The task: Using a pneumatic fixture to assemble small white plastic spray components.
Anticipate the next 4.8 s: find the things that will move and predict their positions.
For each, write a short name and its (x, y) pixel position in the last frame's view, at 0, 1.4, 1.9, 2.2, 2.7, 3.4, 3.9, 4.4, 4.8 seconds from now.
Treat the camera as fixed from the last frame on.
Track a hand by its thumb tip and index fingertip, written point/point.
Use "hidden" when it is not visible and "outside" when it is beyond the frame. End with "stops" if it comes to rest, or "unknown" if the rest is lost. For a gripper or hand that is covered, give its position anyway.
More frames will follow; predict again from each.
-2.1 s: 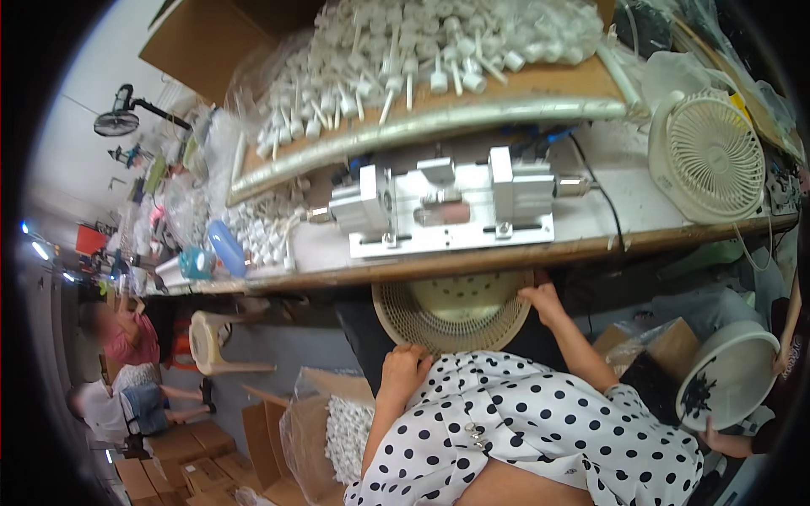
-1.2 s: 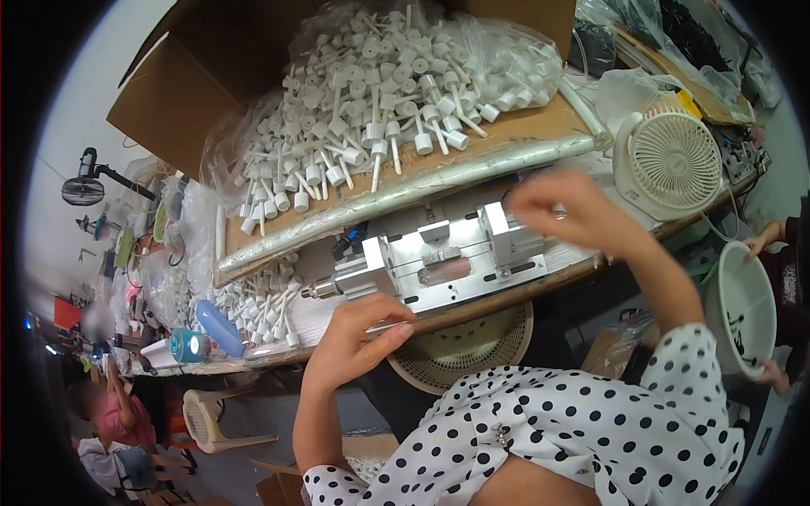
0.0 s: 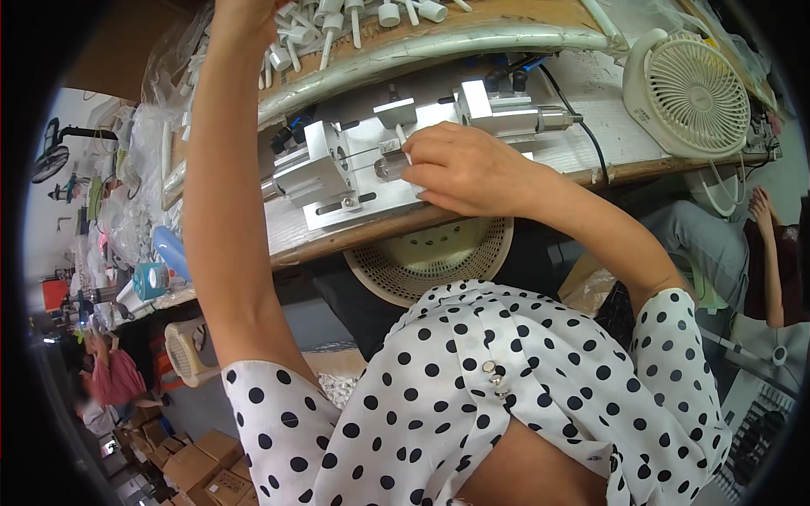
white plastic spray part: hidden (414, 133) (431, 173) (440, 196) (426, 255) hidden hidden hidden hidden
white plastic spray part: hidden hidden hidden outside outside (493, 38) (428, 125) (414, 132) (411, 131)
left hand: outside (446, 178)/(436, 156) (450, 191)/(446, 165) (455, 248)/(445, 234) (438, 278)/(435, 263) (437, 284)/(433, 285) (424, 295)/(420, 287) (404, 290)/(405, 276) (339, 73)/(331, 74)
right hand: (429, 193)/(412, 175) outside outside outside outside (510, 46)/(495, 26) (458, 154)/(436, 137) (429, 180)/(426, 174) (424, 183)/(417, 179)

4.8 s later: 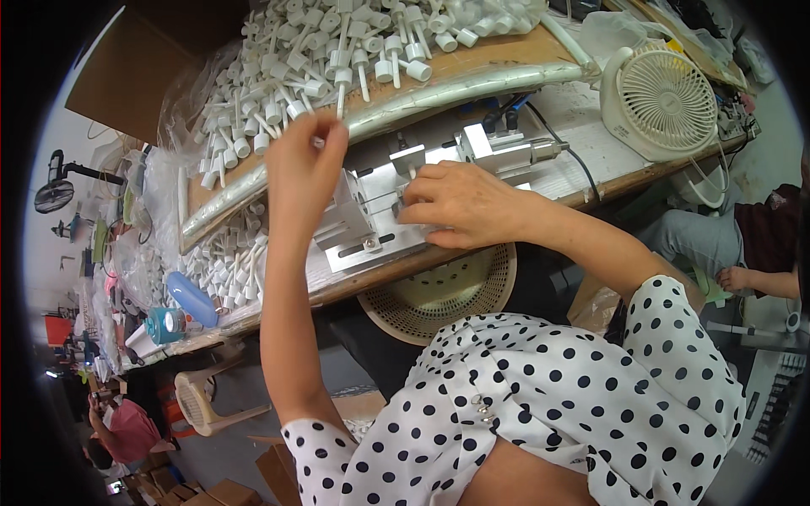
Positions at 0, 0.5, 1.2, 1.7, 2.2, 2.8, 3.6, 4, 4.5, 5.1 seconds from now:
white plastic spray part: (342, 86) (348, 71) (294, 91) (419, 213) (415, 177) (408, 242) hidden hidden hidden hidden
white plastic spray part: (416, 70) (414, 67) (414, 175) hidden hidden hidden hidden hidden hidden hidden
white plastic spray part: hidden hidden (405, 73) (402, 78) (483, 105) (427, 175) hidden hidden hidden hidden
white plastic spray part: hidden hidden hidden hidden hidden hidden (377, 45) (441, 191) (411, 176) hidden
white plastic spray part: hidden hidden hidden hidden hidden hidden hidden (276, 114) (328, 189) (413, 176)
left hand: (342, 125)/(333, 127) (355, 67)/(330, 65) (302, 87)/(294, 80) (430, 238)/(422, 209) (438, 228)/(434, 197) (421, 257)/(412, 238) (301, 109)/(297, 94) (284, 117)/(280, 106) (337, 206)/(326, 181) (435, 217)/(429, 201)
right hand: (430, 222)/(423, 218) (413, 73)/(401, 61) (428, 235)/(426, 215) (410, 65)/(407, 59) (477, 115)/(466, 98) (443, 232)/(448, 206) (402, 57)/(387, 56) (452, 213)/(435, 186) (428, 230)/(427, 211) (397, 88)/(399, 76)

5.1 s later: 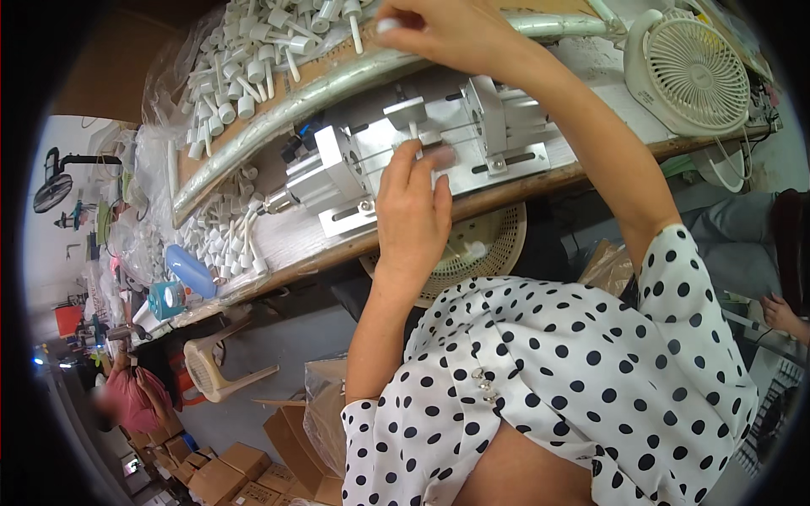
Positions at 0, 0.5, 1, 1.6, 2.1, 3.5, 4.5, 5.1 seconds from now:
white plastic spray part: (414, 132) (410, 198) hidden hidden hidden hidden hidden hidden
white plastic spray part: (387, 25) (434, 155) (419, 157) hidden hidden hidden hidden hidden
white plastic spray part: hidden hidden (306, 46) (411, 128) (414, 139) hidden hidden hidden
white plastic spray part: hidden hidden hidden (357, 26) (446, 130) hidden hidden hidden
white plastic spray part: hidden hidden hidden hidden hidden (296, 121) (394, 229) hidden
white plastic spray part: hidden hidden hidden hidden hidden hidden (410, 126) (458, 251)
left hand: (438, 177)/(432, 159) (424, 201)/(415, 187) (316, 43)/(292, 38) (435, 185)/(433, 157) (438, 192)/(431, 164) (318, 118)/(304, 105) (399, 230)/(392, 214) (252, 98)/(241, 95)
right hand: (392, 34)/(396, 23) (443, 177)/(440, 149) (418, 174)/(408, 152) (371, 37)/(368, 24) (459, 142)/(450, 118) (400, 32)/(417, 25) (432, 184)/(434, 166) outside

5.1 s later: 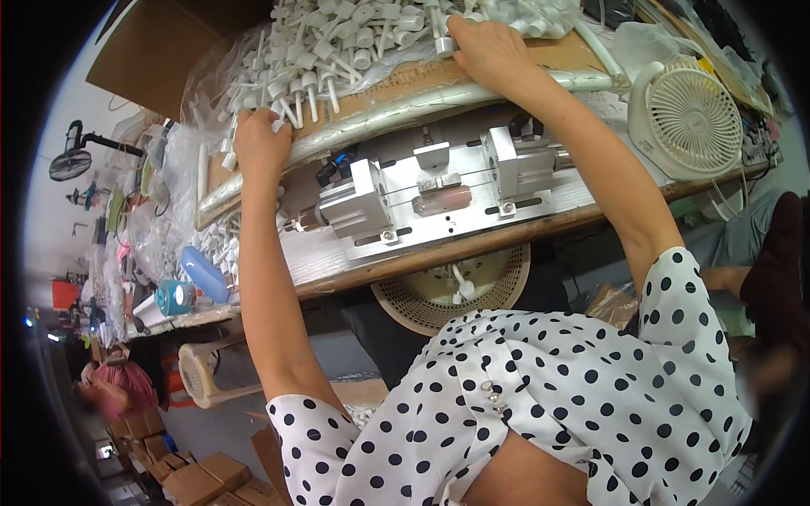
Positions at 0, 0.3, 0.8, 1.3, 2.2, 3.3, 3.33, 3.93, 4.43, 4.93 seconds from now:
white plastic spray part: (278, 123) (243, 162) (427, 171) (435, 212) hidden hidden hidden hidden hidden hidden
white plastic spray part: (453, 28) (462, 47) (462, 114) (460, 199) hidden hidden hidden hidden hidden hidden
white plastic spray part: hidden hidden hidden hidden (436, 61) (471, 286) (471, 286) hidden hidden hidden
white plastic spray part: hidden hidden hidden hidden hidden (432, 211) (433, 208) (431, 175) hidden hidden
white plastic spray part: hidden hidden hidden hidden hidden hidden hidden (467, 164) (430, 174) (478, 268)
white plastic spray part: hidden hidden hidden hidden hidden hidden hidden hidden (327, 107) (318, 120)
left hand: (283, 124)/(272, 119) (260, 156)/(249, 152) (452, 210)/(443, 194) (431, 218)/(424, 203) (302, 108)/(309, 101) (445, 225)/(434, 201) (447, 222)/(437, 199) (450, 224)/(447, 202) (312, 100)/(328, 87) (341, 138)/(341, 125)
right hand: (459, 46)/(463, 36) (465, 50)/(464, 41) (463, 94)/(460, 79) (462, 220)/(461, 193) (443, 65)/(433, 51) (470, 19)/(472, 12) (469, 22)/(471, 15) (470, 183)/(464, 158) (446, 226)/(446, 213) (490, 50)/(492, 41)

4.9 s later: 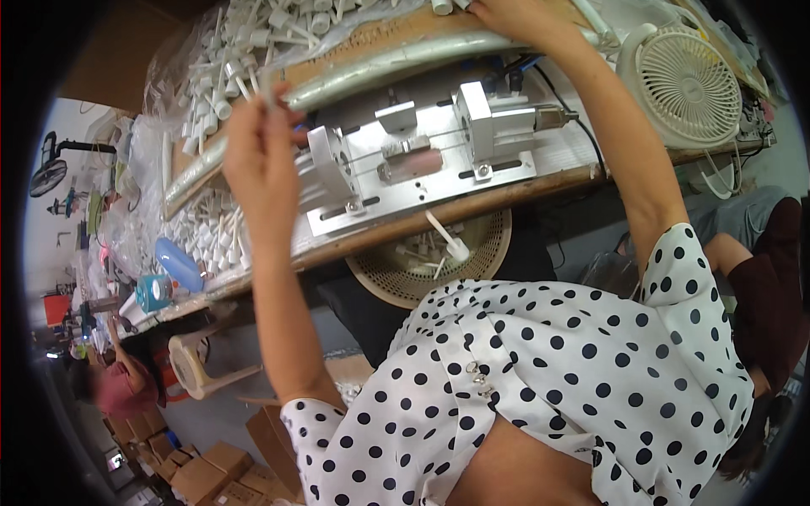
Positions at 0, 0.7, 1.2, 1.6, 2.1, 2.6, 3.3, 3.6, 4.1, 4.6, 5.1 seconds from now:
white plastic spray part: (268, 95) (398, 142) (389, 233) hidden hidden hidden hidden hidden hidden hidden hidden
white plastic spray part: (462, 4) (462, 94) (397, 139) (423, 193) hidden hidden hidden hidden hidden hidden hidden
white plastic spray part: hidden hidden hidden hidden (424, 151) (410, 187) hidden hidden hidden hidden hidden
white plastic spray part: hidden hidden hidden hidden (252, 48) (326, 145) (409, 176) (412, 179) hidden hidden hidden
white plastic spray part: hidden hidden hidden hidden hidden (321, 182) (371, 250) (359, 229) (384, 187) (401, 138) (430, 227)
white plastic spray part: hidden hidden hidden hidden hidden hidden hidden hidden hidden (428, 15) (448, 80)
left hand: (294, 111)/(294, 97) (424, 183)/(417, 157) (410, 249)/(395, 229) (265, 166)/(274, 142) (251, 69)/(254, 59) (302, 122)/(322, 123) (359, 216)/(366, 194) (357, 224)/(342, 188) (403, 201)/(385, 175) (432, 184)/(421, 160) (285, 81)/(276, 67)
right hand: (462, 9)/(464, 0) (467, 115)/(462, 87) (421, 185)/(425, 179) (418, 62)/(413, 38) (436, 164)/(420, 141) (413, 203)/(401, 173) (420, 191)/(421, 173) (414, 181)/(409, 158) outside (446, 15)/(439, 13) (467, 102)/(453, 79)

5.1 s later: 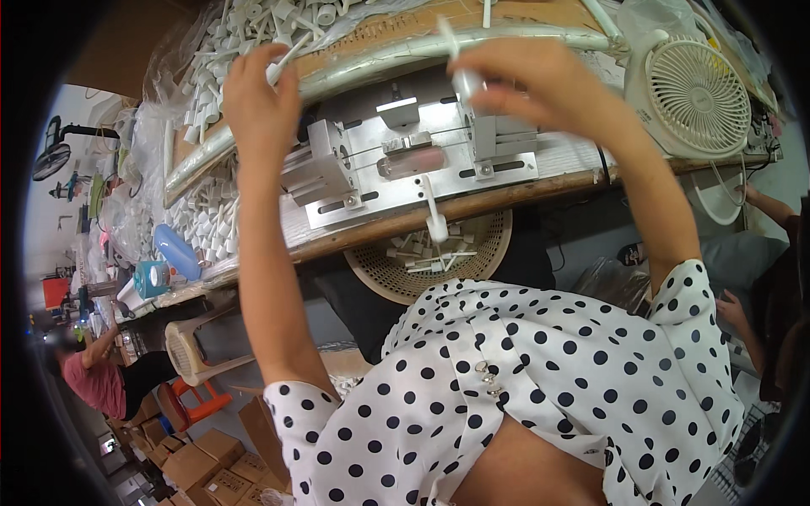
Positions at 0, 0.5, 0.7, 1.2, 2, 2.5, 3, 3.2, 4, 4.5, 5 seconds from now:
white plastic spray part: (462, 73) (410, 132) (405, 130) hidden hidden hidden hidden hidden hidden hidden hidden
white plastic spray part: (280, 68) (279, 74) (325, 146) (409, 131) hidden hidden hidden hidden hidden hidden hidden
white plastic spray part: (487, 13) (487, 13) (487, 13) outside (407, 130) (422, 183) hidden hidden hidden hidden hidden
white plastic spray part: hidden hidden hidden hidden (297, 35) (300, 114) (402, 133) (406, 130) hidden hidden hidden
white plastic spray part: hidden hidden hidden hidden hidden hidden outside (501, 33) (411, 160) hidden hidden
white plastic spray part: hidden hidden hidden hidden hidden hidden hidden hidden (296, 35) (302, 133) (347, 181)
white plastic spray part: hidden hidden hidden hidden hidden hidden hidden hidden (423, 14) (413, 33) (404, 131)
left hand: (298, 65)/(290, 51) (288, 98)/(285, 82) (343, 155)/(330, 130) (433, 177)/(426, 158) (301, 37)/(294, 23) (313, 125)/(306, 103) (425, 178)/(422, 157) (421, 171)/(417, 150) (294, 38)/(286, 20) (314, 131)/(296, 118) (337, 182)/(337, 174)
right hand: (480, 96)/(467, 72) (423, 193)/(426, 172) (425, 176)/(417, 150) (501, 22)/(489, 8) (419, 197)/(425, 175) (443, 5)/outside (486, 0)/outside (495, 54)/(478, 30) (413, 187)/(415, 158) (416, 45)/(416, 29) (421, 186)/(424, 171)

